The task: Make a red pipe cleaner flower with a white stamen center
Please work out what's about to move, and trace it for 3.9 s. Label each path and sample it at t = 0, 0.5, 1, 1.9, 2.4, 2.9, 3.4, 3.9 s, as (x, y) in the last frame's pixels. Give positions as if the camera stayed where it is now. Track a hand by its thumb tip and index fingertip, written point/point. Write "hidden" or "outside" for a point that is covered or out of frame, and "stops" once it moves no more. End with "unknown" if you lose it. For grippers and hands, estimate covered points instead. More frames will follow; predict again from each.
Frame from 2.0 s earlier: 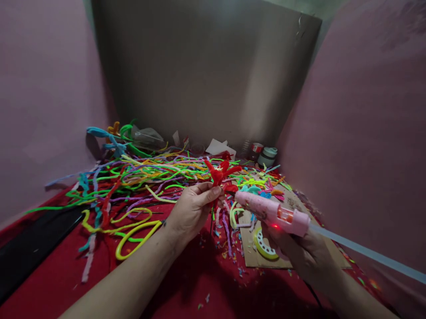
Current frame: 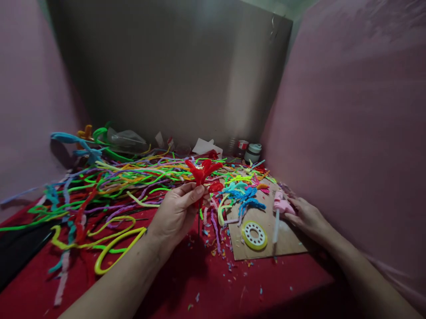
red pipe cleaner flower: (201, 173) (206, 179) (215, 182) (215, 182) (216, 182) (219, 183) (219, 186) (219, 190)
pink hot glue gun: (282, 204) (289, 212) stops
left hand: (207, 189)/(203, 187) (209, 190)/(209, 192) (217, 194)/(217, 198) (219, 195)/(218, 200) (220, 197)/(217, 204) (220, 200)/(219, 203) (220, 202)/(222, 203) (225, 205)/(221, 209)
right hand: (285, 211)/(283, 203) (227, 200)/(228, 180) (231, 191)/(226, 190) (227, 186)/(224, 188) (226, 184)/(224, 185) (218, 193)/(215, 195) (223, 195)/(220, 204) (228, 196)/(224, 214)

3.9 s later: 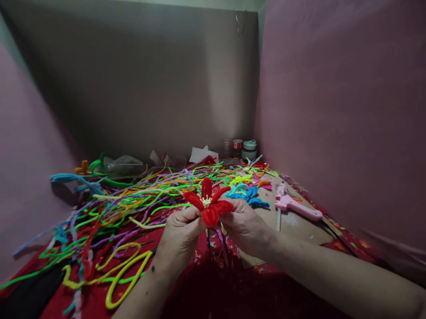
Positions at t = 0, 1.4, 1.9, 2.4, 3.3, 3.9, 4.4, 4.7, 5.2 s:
red pipe cleaner flower: (208, 204) (211, 197) (213, 196) (219, 199) (218, 191) (215, 191) (211, 193) (196, 185) (197, 187)
left hand: (217, 218)/(214, 222) (210, 217)/(203, 204) (214, 217)/(208, 193) (223, 204)/(229, 192) (231, 207)/(223, 203) (228, 201)/(224, 202) (229, 204)/(226, 206) (207, 191)/(207, 190) (204, 195)/(206, 195)
right hand: (215, 209)/(217, 227) (218, 205)/(207, 208) (221, 204)/(211, 204) (226, 208)/(215, 210) (230, 198)/(229, 199) (227, 204)/(229, 202) (221, 204)/(229, 199) (232, 203)/(233, 196) (266, 237)/(257, 228)

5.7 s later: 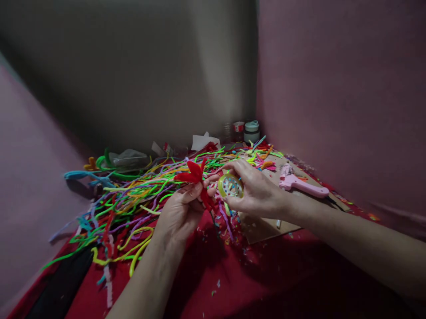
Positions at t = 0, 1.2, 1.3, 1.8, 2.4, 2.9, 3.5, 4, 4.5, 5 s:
red pipe cleaner flower: (195, 175) (200, 183) (199, 183) (208, 179) (218, 181) (220, 182) (220, 184) (222, 187) (224, 181) (222, 180)
yellow and white thread spool: (230, 187) (243, 202) (244, 202) (236, 201) hidden hidden hidden hidden (241, 199) (241, 200)
left hand: (204, 184)/(205, 181) (211, 195)/(213, 190) (211, 195)/(212, 192) (218, 188)/(217, 186) (228, 194)/(229, 193) (225, 193)/(227, 198) (226, 195)/(224, 199) (228, 200)/(228, 208) (220, 198)/(224, 192) (219, 200)/(223, 199)
right hand: (230, 193)/(223, 173) (228, 200)/(226, 201) (226, 200)/(225, 200) (223, 189)/(224, 192) (224, 191)/(220, 196) (220, 187)/(217, 194) (225, 194)/(221, 198) (227, 196)/(224, 203) (228, 189)/(224, 192) (227, 189)/(221, 189)

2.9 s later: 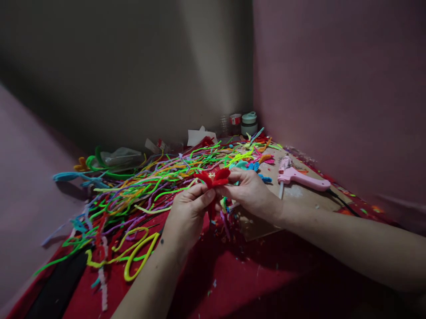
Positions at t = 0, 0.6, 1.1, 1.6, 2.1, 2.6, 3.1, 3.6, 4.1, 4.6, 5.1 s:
left hand: (219, 190)/(221, 196) (218, 193)/(217, 197) (222, 199)/(222, 206) (214, 196)/(218, 190) (213, 198)/(216, 197) (217, 198)/(217, 200) (220, 193)/(217, 196) (214, 200)/(217, 188) (212, 193)/(211, 190) (218, 193)/(218, 193) (217, 192)/(217, 201)
right hand: (213, 185)/(210, 192) (217, 192)/(214, 197) (220, 194)/(217, 202) (221, 186)/(217, 190) (219, 187)/(214, 187) (221, 196)/(215, 188) (220, 188)/(214, 195) (218, 188)/(212, 185) (217, 190)/(210, 189) (218, 186)/(217, 196) (221, 193)/(216, 192)

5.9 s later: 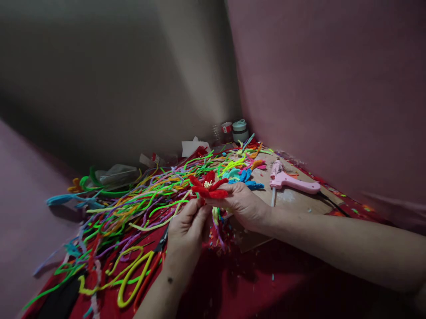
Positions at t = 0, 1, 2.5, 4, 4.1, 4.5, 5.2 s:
red pipe cleaner flower: (208, 188) (207, 186) (209, 184) (210, 185) (210, 185) (199, 190) (199, 194)
left hand: (210, 207)/(211, 216) (211, 205)/(212, 214) (210, 204)/(209, 215) (214, 208)/(218, 217) (216, 208)/(220, 212) (197, 203)/(199, 232) (185, 196)/(181, 210)
right hand: (209, 202)/(207, 202) (207, 202)/(200, 195) (208, 202)/(206, 202) (210, 198)/(200, 208) (209, 197)/(200, 207) (206, 197)/(202, 210) (203, 200)/(202, 215)

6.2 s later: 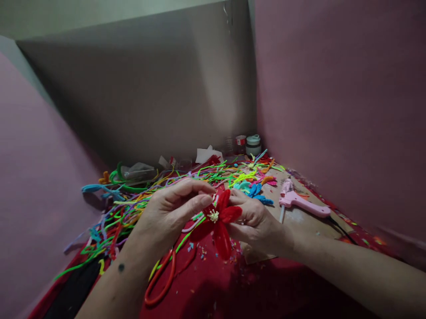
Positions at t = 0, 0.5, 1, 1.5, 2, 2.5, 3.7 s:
red pipe cleaner flower: (217, 218) (218, 212) (220, 211) (223, 184) (222, 189) (220, 191) (221, 193)
left hand: (215, 197)/(216, 193) (202, 209)/(210, 195) (205, 216)/(216, 201) (222, 203)/(216, 196) (218, 206)/(222, 204) (220, 203)/(222, 208) (219, 207)/(224, 209)
right hand: (220, 224)/(222, 239) (217, 217)/(219, 233) (217, 216)/(220, 231) (222, 188)/(216, 189) (219, 197)/(215, 194) (218, 200)/(216, 199) (221, 203)/(219, 198)

